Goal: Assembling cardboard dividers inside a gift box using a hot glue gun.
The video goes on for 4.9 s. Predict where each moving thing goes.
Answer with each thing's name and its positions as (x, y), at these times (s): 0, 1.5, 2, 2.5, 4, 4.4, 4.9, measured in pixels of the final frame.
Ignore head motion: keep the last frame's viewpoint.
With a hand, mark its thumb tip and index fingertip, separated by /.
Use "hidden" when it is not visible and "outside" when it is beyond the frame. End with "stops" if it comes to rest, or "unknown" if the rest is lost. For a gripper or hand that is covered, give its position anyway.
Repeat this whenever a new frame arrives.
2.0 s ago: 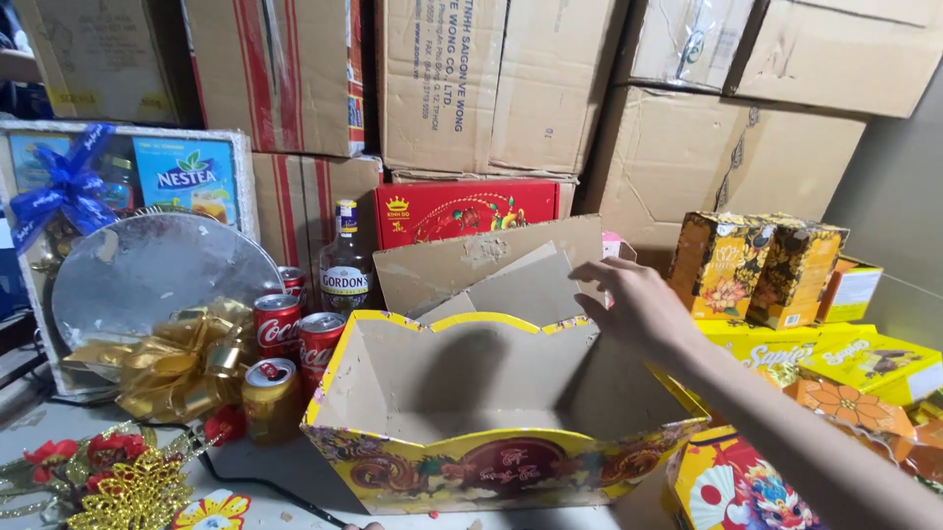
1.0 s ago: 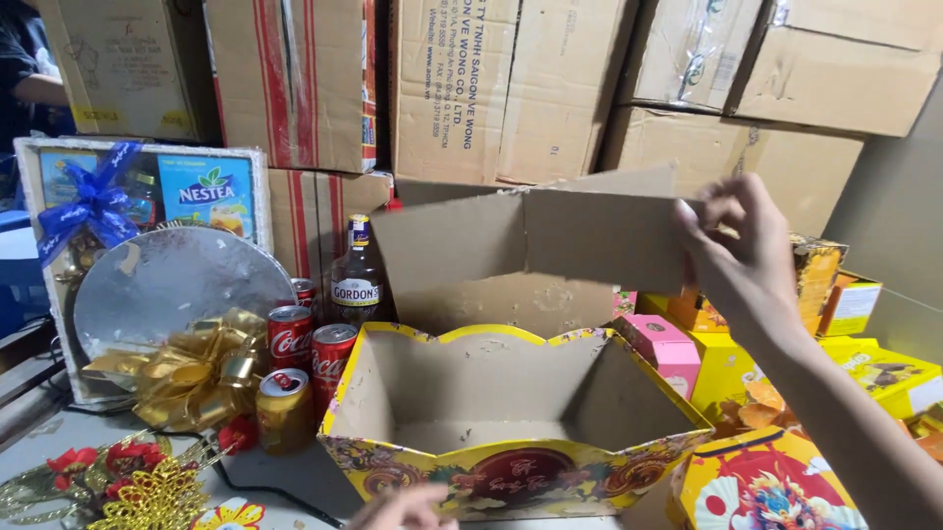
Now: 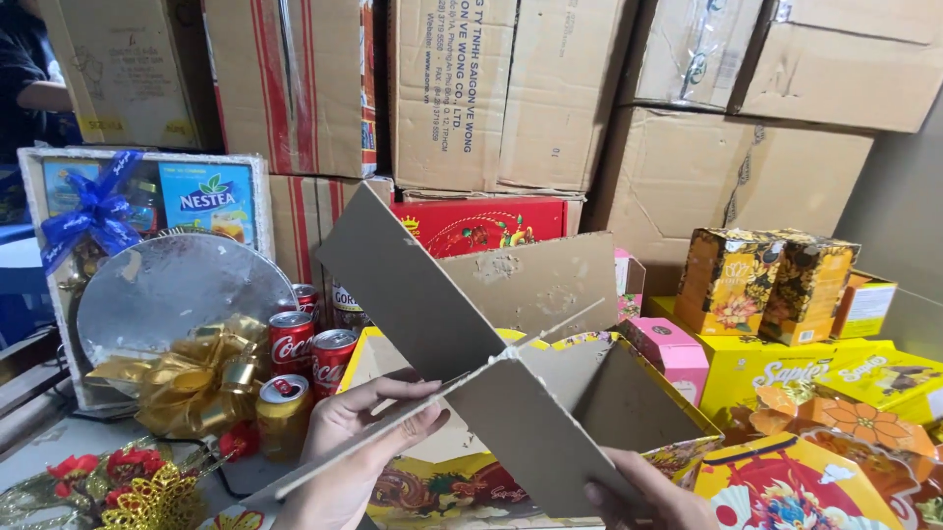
cross-shaped cardboard divider: (474, 380) (444, 362) (327, 298) (273, 284) (368, 330) (423, 335) (433, 343)
blue hot glue gun: hidden hidden hidden hidden (574, 468) (585, 453) (605, 440)
left hand: (437, 412)/(436, 385) (394, 379)/(390, 364) (284, 326)/(283, 314) (232, 341)/(232, 328) (334, 387)/(343, 380) (362, 366)/(412, 354) (377, 378)/(434, 373)

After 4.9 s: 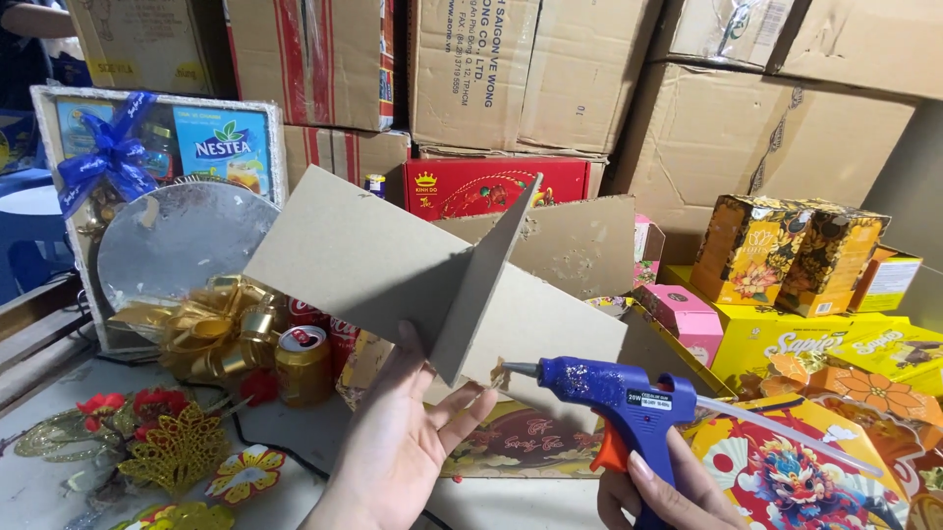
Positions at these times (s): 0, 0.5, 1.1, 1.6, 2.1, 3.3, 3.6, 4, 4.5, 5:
cross-shaped cardboard divider: (460, 299) (464, 302) (466, 307) (464, 309) (457, 299) (463, 335) (457, 279) (508, 350) (515, 358) (479, 329)
blue hot glue gun: (626, 400) (617, 395) (620, 391) (627, 391) (690, 419) (666, 397) (688, 347) (643, 369) (671, 364) (663, 370)
left hand: (407, 329)/(461, 328) (430, 349)/(470, 341) (433, 361)/(458, 366) (432, 361)/(456, 351) (427, 363)/(454, 343) (415, 357)/(414, 331) (420, 301)/(423, 281) (469, 339)/(471, 323) (484, 365)/(484, 346) (442, 350)/(442, 332)
right hand: (631, 466)/(619, 411) (620, 461)/(608, 402) (614, 451)/(596, 406) (622, 458)/(607, 424) (654, 446)/(619, 445) (650, 428)/(605, 413) (661, 377)/(620, 358) (633, 389)/(602, 376) (668, 389)/(612, 363) (609, 443)/(580, 409)

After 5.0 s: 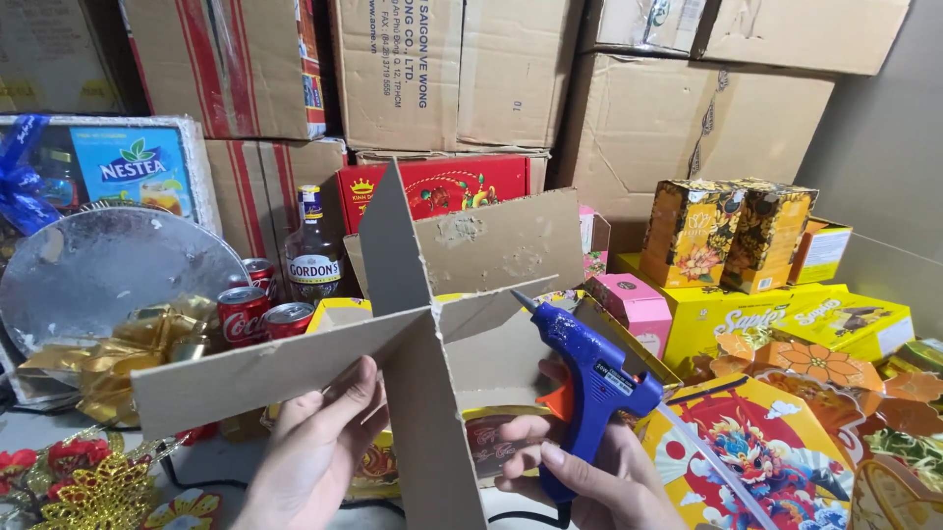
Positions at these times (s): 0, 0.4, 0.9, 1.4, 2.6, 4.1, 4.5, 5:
cross-shaped cardboard divider: (410, 342) (414, 347) (424, 358) (428, 361) (426, 364) (437, 366) stops
blue hot glue gun: (595, 368) (594, 370) (590, 380) (574, 394) (565, 404) (595, 378) stops
left hand: (369, 369)/(370, 350) (374, 376)/(360, 329) (380, 388)/(356, 332) (385, 390)/(368, 341) (386, 396)/(378, 351) (396, 387)/(382, 349) stops
right hand: (543, 452)/(516, 417) (549, 457)/(534, 389) (580, 422)/(536, 391) (558, 433)/(525, 424) (542, 448)/(520, 442) (574, 399)/(559, 430) (579, 398)/(571, 442) (579, 399)/(584, 463)

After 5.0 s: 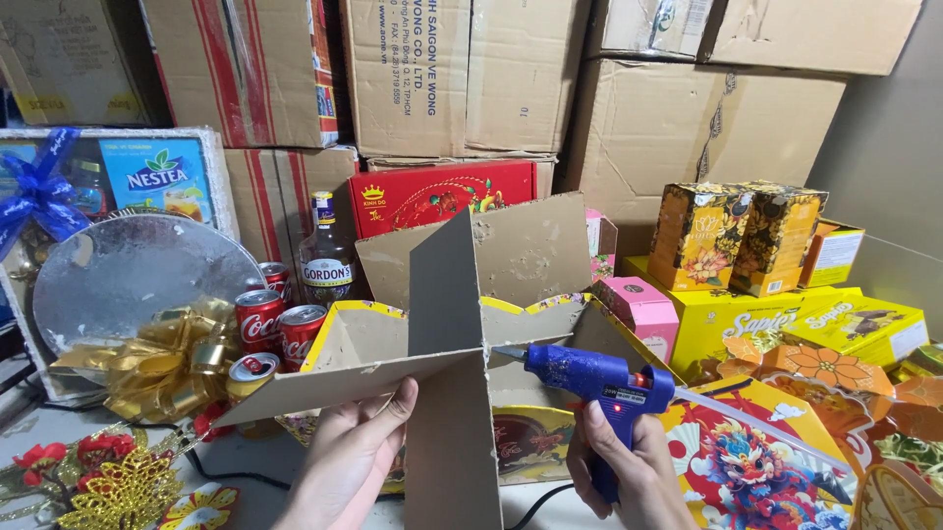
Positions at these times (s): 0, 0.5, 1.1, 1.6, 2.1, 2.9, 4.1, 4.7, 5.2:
left hand: (410, 390)/(397, 352) (408, 391)/(398, 353) (410, 389)/(403, 354) (409, 392)/(392, 349) (411, 391)/(398, 348) (410, 390)/(409, 364) (413, 392)/(401, 352) (410, 388)/(381, 341) (409, 388)/(379, 345)
right hand: (584, 401)/(589, 464) (584, 407)/(565, 433) (586, 403)/(576, 435) (586, 399)/(570, 435) (585, 403)/(570, 433) (579, 412)/(569, 454) (586, 402)/(562, 429) (579, 397)/(565, 421) (587, 394)/(557, 422)

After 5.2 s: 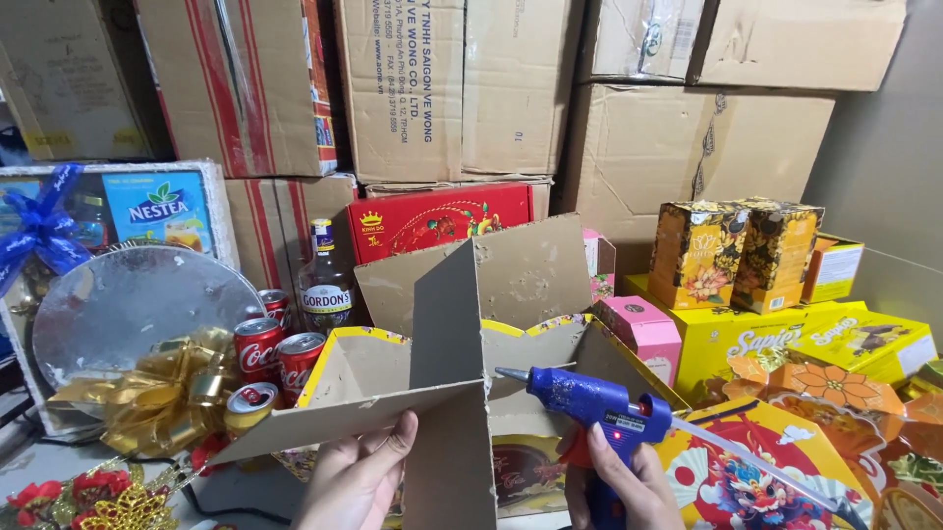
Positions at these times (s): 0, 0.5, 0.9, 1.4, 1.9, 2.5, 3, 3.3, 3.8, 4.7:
right hand: (591, 423)/(561, 453) (596, 422)/(594, 439) (587, 428)/(592, 455) (579, 431)/(572, 456) (594, 417)/(598, 436) (589, 423)/(587, 444) (583, 426)/(582, 440) (581, 425)/(574, 438) (582, 425)/(579, 436) (573, 425)/(552, 444)

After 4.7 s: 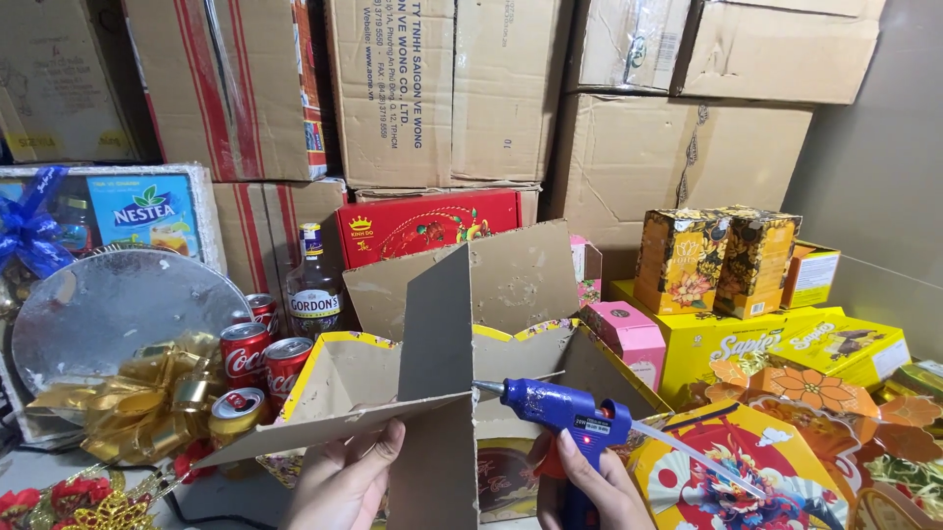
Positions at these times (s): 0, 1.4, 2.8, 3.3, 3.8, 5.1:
blue hot glue gun: (570, 417) (581, 426) (562, 443) (584, 433) (577, 434) (582, 427)
right hand: (558, 428)/(538, 448) (566, 460)/(549, 452) (576, 460)/(547, 421) (568, 462)/(542, 457) (558, 453)/(533, 463) (567, 449)/(544, 455)

